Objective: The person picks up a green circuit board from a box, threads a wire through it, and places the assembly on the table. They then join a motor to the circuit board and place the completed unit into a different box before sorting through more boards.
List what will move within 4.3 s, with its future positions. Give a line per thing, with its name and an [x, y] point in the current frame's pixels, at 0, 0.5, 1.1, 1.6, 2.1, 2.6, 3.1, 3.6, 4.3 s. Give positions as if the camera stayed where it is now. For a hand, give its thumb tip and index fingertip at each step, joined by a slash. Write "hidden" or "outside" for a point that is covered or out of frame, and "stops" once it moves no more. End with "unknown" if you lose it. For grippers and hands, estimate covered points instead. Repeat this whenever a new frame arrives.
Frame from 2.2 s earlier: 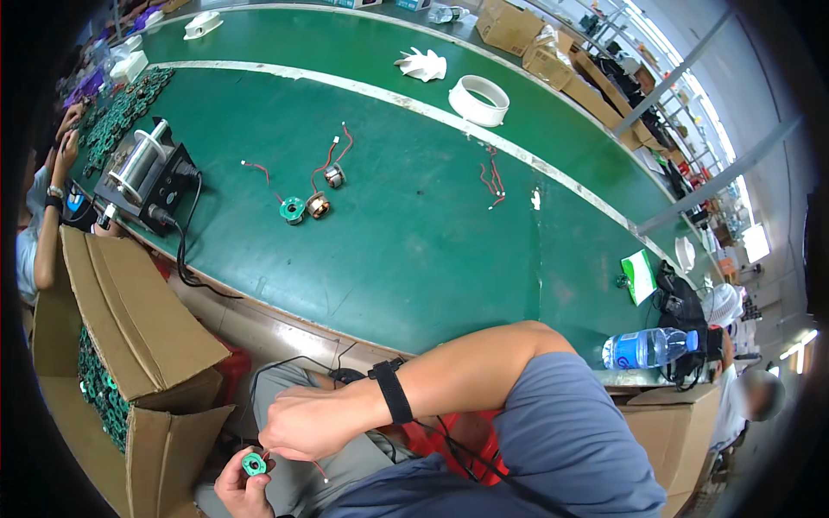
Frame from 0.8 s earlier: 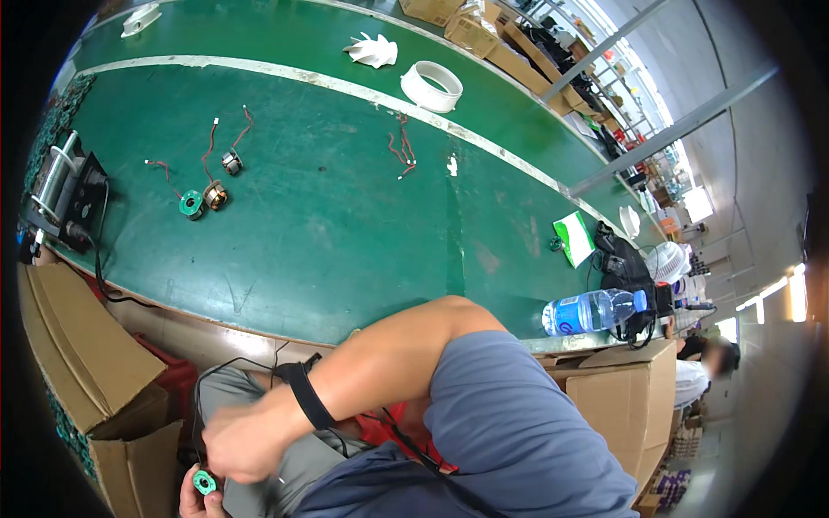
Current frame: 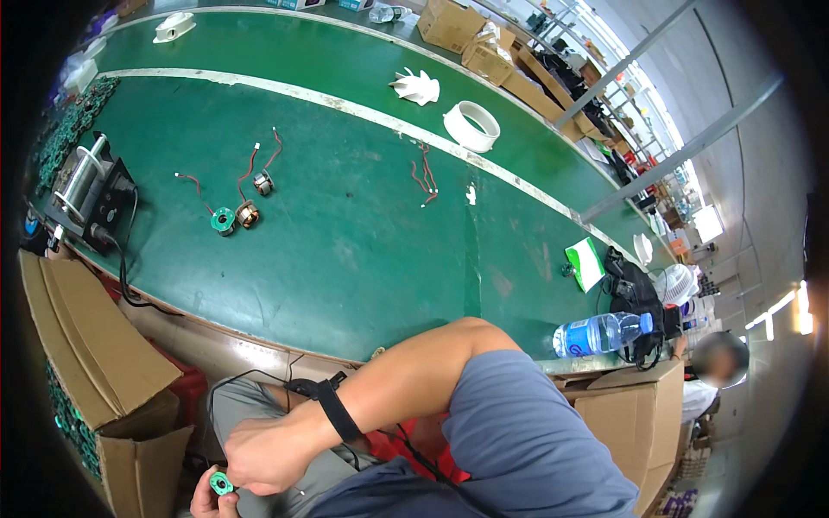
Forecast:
round green circuit board with coil: [222, 483] [224, 482] [220, 483] [243, 484] [235, 484] [236, 484] [237, 486] [227, 488] [229, 484]
left hand: [224, 486]/[213, 467] [225, 487]/[215, 466] [223, 489]/[213, 467] [253, 490]/[231, 469] [251, 488]/[227, 468] [253, 490]/[228, 470] [251, 491]/[225, 470] [243, 493]/[217, 471] [245, 490]/[219, 471]

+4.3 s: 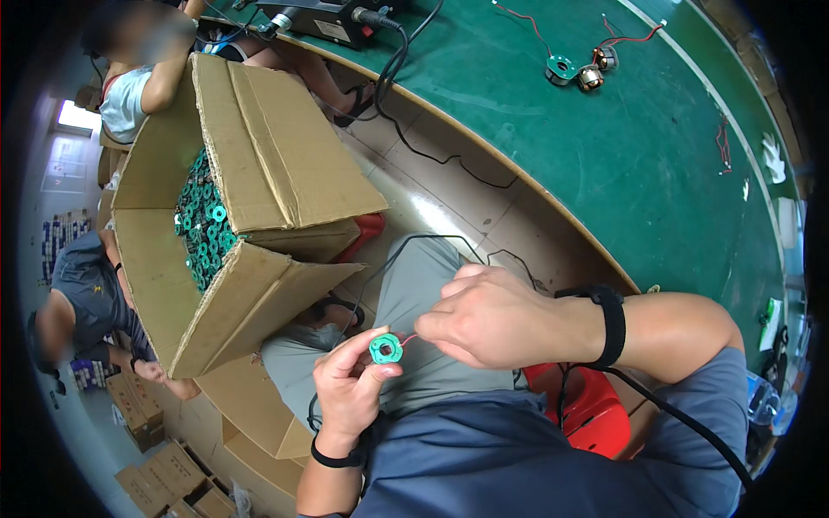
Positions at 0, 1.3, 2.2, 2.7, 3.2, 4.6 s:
round green circuit board with coil: [386, 348] [397, 353] [385, 349] [402, 351] [394, 351] [402, 353]
left hand: [401, 362]/[384, 329] [408, 365]/[395, 331] [399, 363]/[386, 328] [411, 364]/[401, 330] stops
right hand: [439, 345]/[441, 336] [442, 351]/[456, 347] [445, 354]/[451, 347] [447, 363]/[460, 354] [449, 349]/[453, 344] [450, 344]/[457, 346]

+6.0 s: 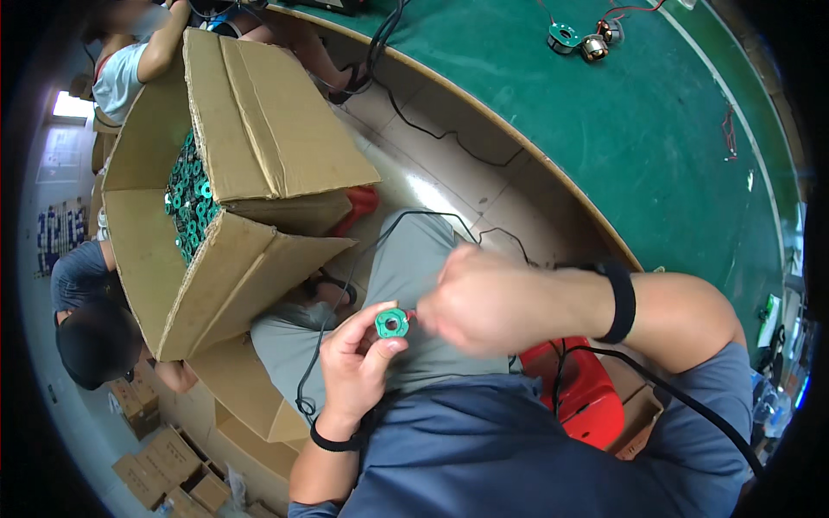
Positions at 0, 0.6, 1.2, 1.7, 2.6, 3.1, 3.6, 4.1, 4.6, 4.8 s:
round green circuit board with coil: [391, 324] [389, 325] [394, 323] [395, 329] [403, 330] [370, 317] [256, 318] [158, 206] hidden hidden
red and black wire with white connector: [413, 315] [410, 317] [413, 306] [414, 321] [425, 297] [431, 283] [454, 321] hidden hidden hidden
left hand: [405, 341]/[394, 307] [404, 340]/[392, 307] [405, 339]/[396, 304] [403, 339]/[393, 306] [418, 342]/[401, 310] [383, 331]/[372, 294] [277, 344]/[253, 280] [168, 214]/[160, 194] [262, 212]/[253, 189] [266, 204]/[256, 183]
right hand: [444, 321]/[447, 324] [443, 330]/[450, 333] [443, 320]/[452, 327] [448, 329]/[457, 331] [453, 309]/[462, 310] [457, 287]/[460, 286] [468, 323]/[474, 318] [480, 330]/[478, 331] [474, 318]/[464, 322] [472, 315]/[462, 318]

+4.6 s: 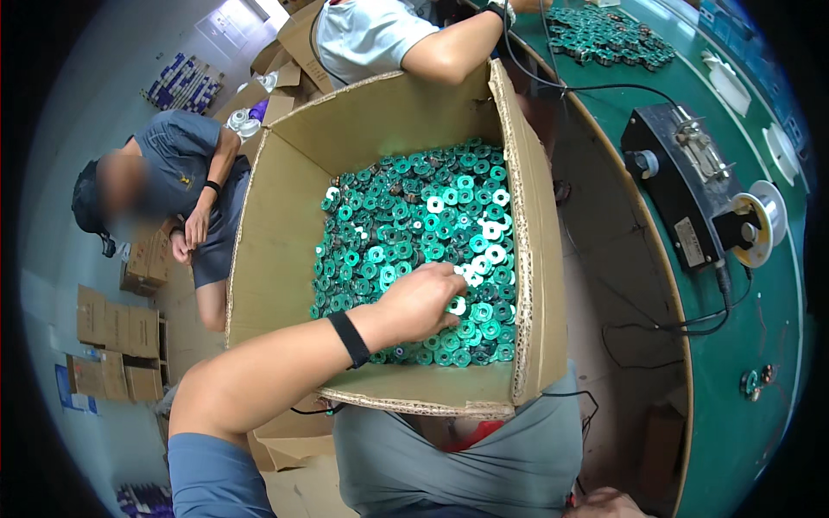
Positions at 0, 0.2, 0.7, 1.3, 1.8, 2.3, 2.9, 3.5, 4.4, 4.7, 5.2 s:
red and black wire with white connector: hidden hidden hidden hidden hidden hidden outside outside [212, 421] hidden hidden
left hand: [452, 322]/[458, 295] [458, 315]/[464, 289] [486, 303]/[484, 276] [435, 333]/[437, 308] [423, 352]/[426, 331] [369, 314]/[364, 300] outside outside [200, 424]/[211, 421] [238, 439]/[255, 435] [248, 430]/[250, 415]
right hand: outside outside outside [586, 517]/outside outside outside outside [568, 513]/[559, 509] [622, 449]/[622, 431] [594, 465]/[591, 448] [606, 491]/[603, 480]

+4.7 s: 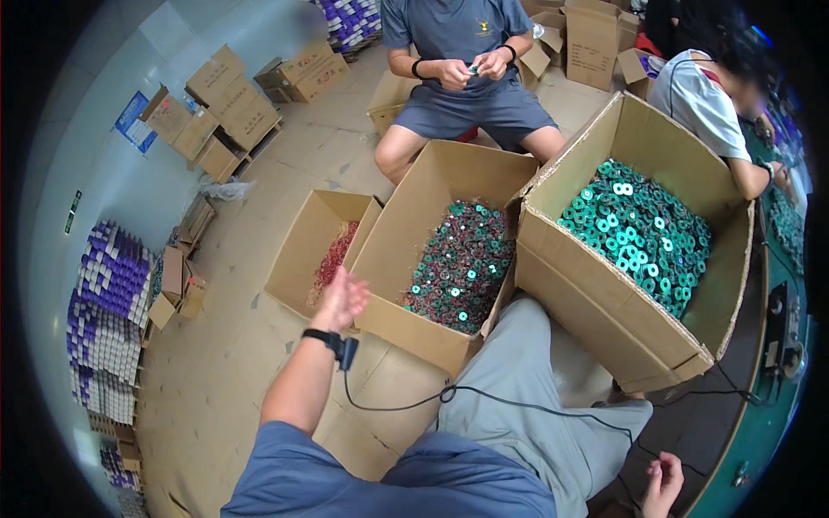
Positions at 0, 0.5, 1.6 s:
left hand: [344, 267]/[357, 276] [498, 273]/[508, 261] [657, 313]/[660, 305]
right hand: [659, 467]/[662, 454] [676, 477]/[680, 467] [719, 476]/[729, 475]

